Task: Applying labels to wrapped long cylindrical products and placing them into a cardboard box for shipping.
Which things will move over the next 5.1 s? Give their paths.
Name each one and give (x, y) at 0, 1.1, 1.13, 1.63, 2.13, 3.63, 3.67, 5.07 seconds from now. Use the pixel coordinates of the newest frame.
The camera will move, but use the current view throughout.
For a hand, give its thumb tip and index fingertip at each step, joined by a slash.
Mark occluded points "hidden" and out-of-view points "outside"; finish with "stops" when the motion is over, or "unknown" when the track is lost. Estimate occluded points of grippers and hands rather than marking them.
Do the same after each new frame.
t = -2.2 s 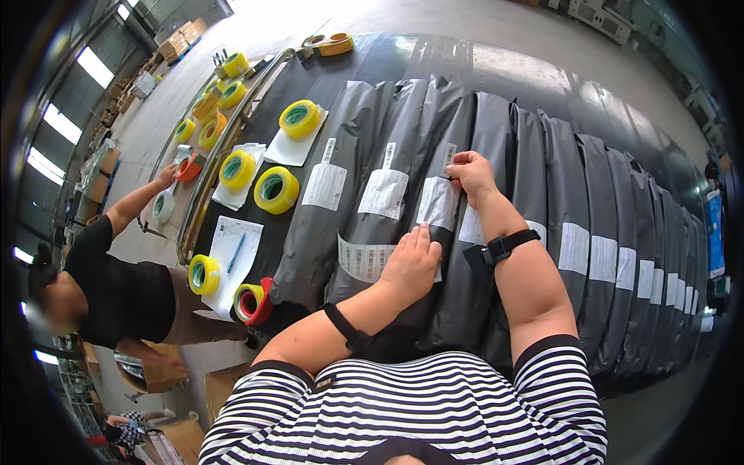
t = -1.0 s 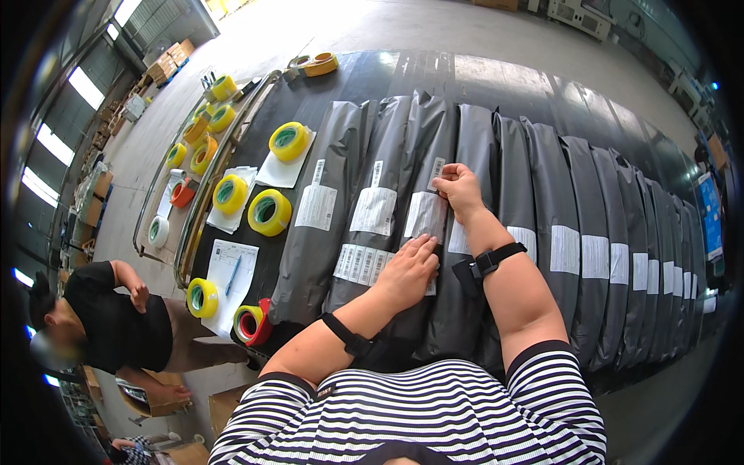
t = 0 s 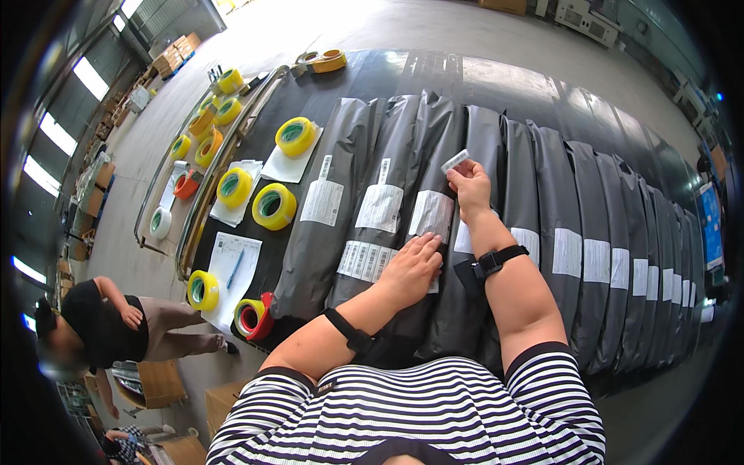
strip of barcode stickers on blue backing: (370, 263) (404, 262) (406, 264) (397, 273) hidden (343, 291) (344, 291) (360, 309)
small barcode sticker: (455, 162) (488, 182) (487, 181) (481, 186) (478, 188) (503, 191) stops
left hand: (436, 270)/(433, 260) (479, 291)/(478, 278) (479, 292)/(477, 280) (472, 295)/(466, 284) unknown
right hand: (446, 172)/(458, 154) (484, 192)/(490, 173) (483, 193)/(489, 174) (478, 195)/(485, 178) (474, 202)/(485, 180) (458, 269)/(457, 251) (452, 266)/(452, 244) (459, 193)/(460, 201)

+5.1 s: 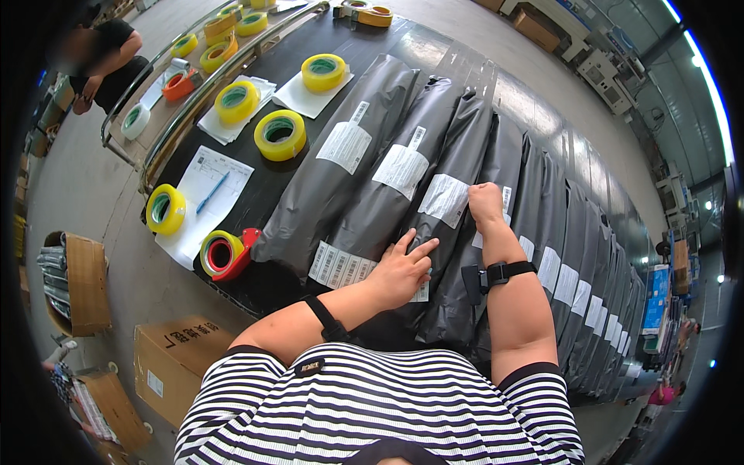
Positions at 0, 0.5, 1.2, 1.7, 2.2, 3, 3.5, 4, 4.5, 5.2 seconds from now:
strip of barcode stickers on blue backing: (351, 271) (354, 270) (356, 268) (357, 267) (361, 264) (367, 266) (368, 267) (367, 266) (361, 265) (355, 271)
wrinkled white shipping label: (444, 199) (448, 200) (451, 199) (452, 196) (455, 192) (463, 186) (477, 185) (481, 191) (551, 167) (504, 175)
left hand: (425, 279)/(421, 270) (428, 279)/(424, 270) (429, 279)/(426, 268) (433, 284)/(431, 276) (437, 288)/(432, 280) (445, 294)/(438, 287) (450, 295)/(443, 287) (446, 293)/(438, 287) (440, 290)/(434, 285) (435, 286)/(430, 279)
right hand: (472, 187)/(471, 195) (475, 193)/(474, 192) (471, 191)/(486, 171) (470, 188)/(490, 162) (473, 180)/(491, 153) (478, 167)/(492, 144) (495, 168)/(500, 146) (503, 178)/(509, 151) (577, 172)/(586, 142) (510, 188)/(512, 186)

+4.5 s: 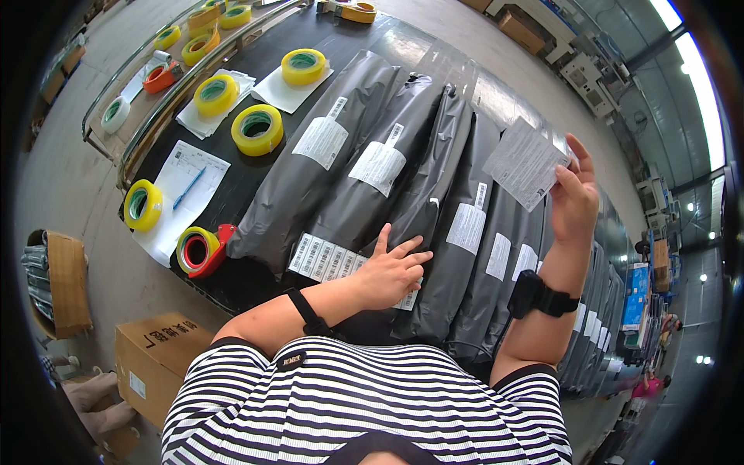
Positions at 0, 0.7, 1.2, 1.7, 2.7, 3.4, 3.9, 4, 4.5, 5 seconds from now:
strip of barcode stickers on blue backing: (335, 263) (329, 268) (395, 329) (411, 380) (496, 458) outside (574, 440) (578, 437) (577, 421) (583, 415)
wrinkled white shipping label: (525, 164) (478, 171) (506, 255) (498, 328) (551, 450) outside (592, 445) (596, 442) (589, 424) (584, 413)
left hand: (414, 286)/(408, 281) (410, 282)/(404, 275) (422, 290)/(421, 299) (452, 313)/(448, 322) (551, 427)/(544, 435) (564, 456)/(557, 460) (593, 429)/(591, 434) (597, 426)/(594, 431) (589, 415)/(583, 419) (593, 404)/(589, 406)
right hand: (552, 169)/(562, 139) (484, 184)/(486, 183) (515, 270)/(533, 257) (479, 362)/(527, 335) (525, 457)/(546, 456) outside (571, 453)/(585, 451) (577, 450)/(589, 448) (577, 425)/(580, 425) (576, 417)/(579, 413)

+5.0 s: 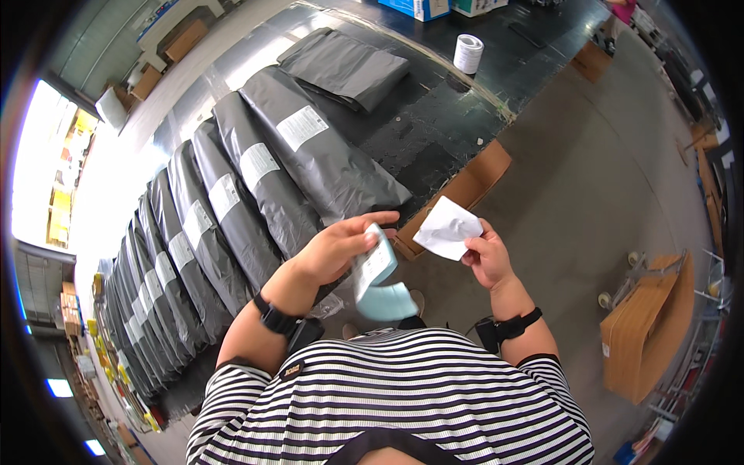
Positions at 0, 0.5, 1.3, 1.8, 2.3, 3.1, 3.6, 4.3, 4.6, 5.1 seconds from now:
strip of barcode stickers on blue backing: (375, 282) (423, 287) (436, 254) (379, 229) (352, 236) (346, 228) (305, 258) (304, 252) (347, 209) (405, 176)
wrinkled white shipping label: (448, 228) (459, 197) (470, 199) (452, 187) hidden hidden hidden hidden hidden hidden
roll of white shipping labels: (467, 53) (467, 53) (467, 53) (467, 53) (464, 57) (356, 170) (281, 191) (292, 181) (343, 140) (413, 121)
left hand: (384, 230)/(400, 233) (417, 207)/(430, 215) (423, 199)/(440, 205) (362, 205)/(367, 209) (330, 215)/(331, 223) (343, 199)/(331, 168) (288, 209)/(295, 199) (294, 206)/(294, 199) (345, 169)/(340, 160) (420, 127)/(411, 121)
right hand: (464, 240)/(461, 225) (464, 226)/(450, 211) (456, 220)/(451, 215) (499, 176)/(505, 171) (484, 60)/(478, 51) (398, 140)/(377, 155) (303, 216)/(294, 191) (319, 203)/(318, 183) (380, 148)/(378, 133) (558, 71)/(548, 74)

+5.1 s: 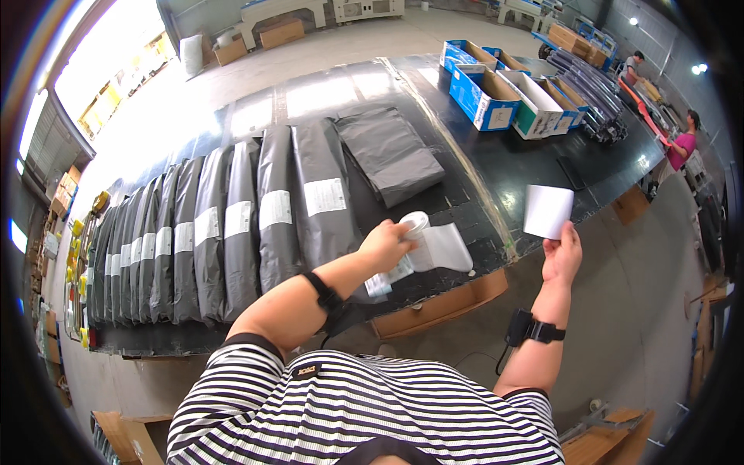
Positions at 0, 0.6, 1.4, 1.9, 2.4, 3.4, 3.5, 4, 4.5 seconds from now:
strip of barcode stickers on blue backing: (387, 277) (398, 270) (179, 424) (138, 410) (104, 348) (110, 307) (111, 312) (112, 322) (112, 322)
roll of white shipping labels: (416, 230) (441, 218) stops
smooth white shipping label: (548, 212) (519, 217) (171, 307) (101, 276) (84, 264) (85, 268) (87, 264) (93, 268) (96, 268)
left hand: (418, 240)/(415, 229) (434, 265)/(438, 256) (156, 402)/(156, 390) (127, 396)/(128, 388) (103, 331)/(101, 330) (110, 294)/(112, 293) (111, 299)/(112, 298) (114, 310)/(114, 306) (113, 310)/(113, 306)
right hand: (571, 227)/(561, 227) (538, 254)/(529, 249) (187, 293)/(188, 297) (113, 269)/(112, 269) (94, 262)/(95, 262) (94, 268)/(96, 268) (96, 264)/(98, 264) (103, 274)/(101, 268) (106, 274)/(105, 270)

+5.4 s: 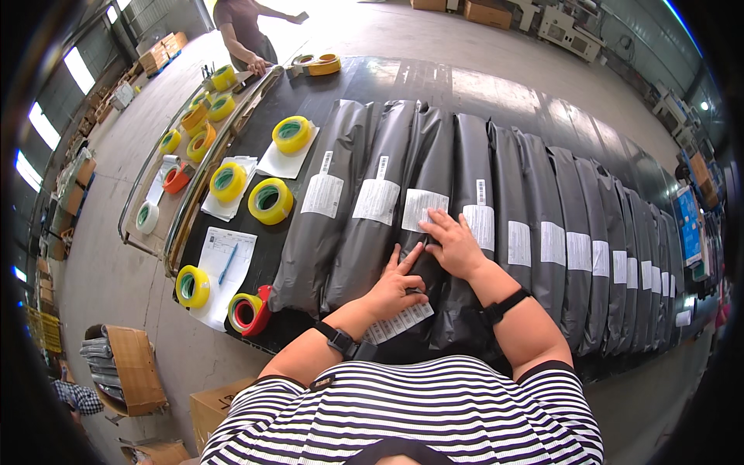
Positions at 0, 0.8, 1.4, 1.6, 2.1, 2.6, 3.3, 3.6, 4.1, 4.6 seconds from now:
strip of barcode stickers on blue backing: (399, 322) (409, 330) (406, 331) (395, 322) (400, 316) (400, 310) (419, 282) (419, 281) (418, 280) (421, 270)
left hand: (424, 303)/(422, 293) (435, 304)/(432, 294) (431, 303)/(426, 294) (418, 286)/(412, 281) (412, 295)/(408, 286) (411, 288)/(397, 284) (439, 253)/(428, 246) (439, 253)/(428, 246) (437, 253)/(428, 246) (439, 238)/(430, 229)
right hand: (430, 254)/(427, 233) (404, 240)/(420, 198) (411, 229)/(448, 201) (432, 240)/(443, 224) (424, 297)/(428, 283) (430, 285)/(432, 280) (430, 181)/(436, 170) stops

